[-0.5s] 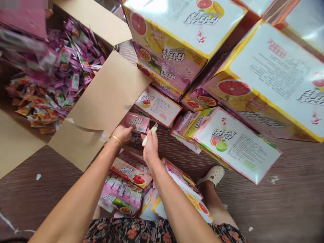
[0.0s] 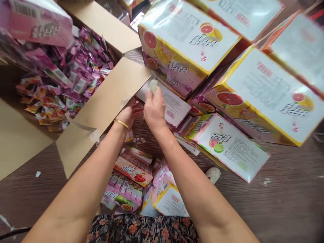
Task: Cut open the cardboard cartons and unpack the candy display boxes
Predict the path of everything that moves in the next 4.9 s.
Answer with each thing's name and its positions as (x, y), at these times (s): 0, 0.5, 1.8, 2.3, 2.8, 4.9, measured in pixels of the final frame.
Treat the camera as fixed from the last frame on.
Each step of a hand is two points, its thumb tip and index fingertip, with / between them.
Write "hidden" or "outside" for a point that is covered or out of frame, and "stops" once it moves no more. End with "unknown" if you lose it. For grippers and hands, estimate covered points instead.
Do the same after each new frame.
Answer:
white box cutter: (153, 86) (188, 198) (202, 217) (213, 215) (220, 214) (152, 182)
purple passion fruit candy box: (166, 105) (157, 114) stops
yellow grapefruit candy box: hidden (122, 137) (149, 148) (167, 92) (167, 99) (167, 99)
left hand: (131, 97)/(136, 99) (129, 140)/(131, 129) (124, 126)/(130, 125) (140, 79)/(139, 86) (115, 175)/(111, 163) (108, 162)/(104, 160)
right hand: (148, 85)/(145, 85) (184, 200)/(177, 198) (198, 221)/(184, 210) (211, 212)/(202, 204) (213, 212)/(209, 205) (147, 188)/(148, 184)

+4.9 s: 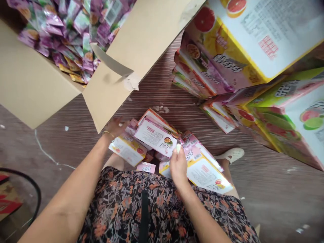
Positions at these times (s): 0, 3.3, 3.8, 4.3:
white box cutter: (178, 146) (156, 151) (166, 141) (185, 140)
purple passion fruit candy box: (156, 136) (146, 162) (138, 175) (141, 157)
yellow grapefruit candy box: (128, 148) (151, 140) (156, 140) (161, 130)
right hand: (174, 151)/(172, 148) (157, 153)/(154, 152) (166, 148)/(163, 138) (185, 142)/(179, 135)

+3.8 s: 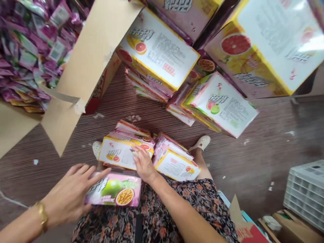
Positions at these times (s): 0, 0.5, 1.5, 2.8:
white box cutter: (134, 151) (150, 145) (122, 143) hidden
purple passion fruit candy box: (114, 190) (117, 171) (121, 164) (121, 164)
yellow grapefruit candy box: (126, 153) (129, 142) stops
left hand: (91, 192)/(112, 168) (107, 167)/(77, 161) (115, 156)/(99, 149) (114, 158)/(100, 149)
right hand: (134, 157)/(132, 149) (149, 147)/(146, 142) (122, 139)/(127, 144) (141, 139)/(144, 141)

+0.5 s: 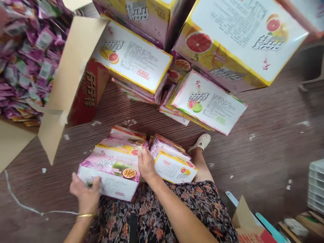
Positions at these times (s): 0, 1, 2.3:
white box cutter: (140, 149) (111, 149) hidden
purple passion fruit candy box: (110, 177) (113, 170) (113, 170)
left hand: (98, 174)/(70, 170) (104, 163)/(90, 156) (105, 164)/(89, 157)
right hand: (139, 152)/(137, 147) (110, 146)/(117, 150) (134, 143)/(137, 145)

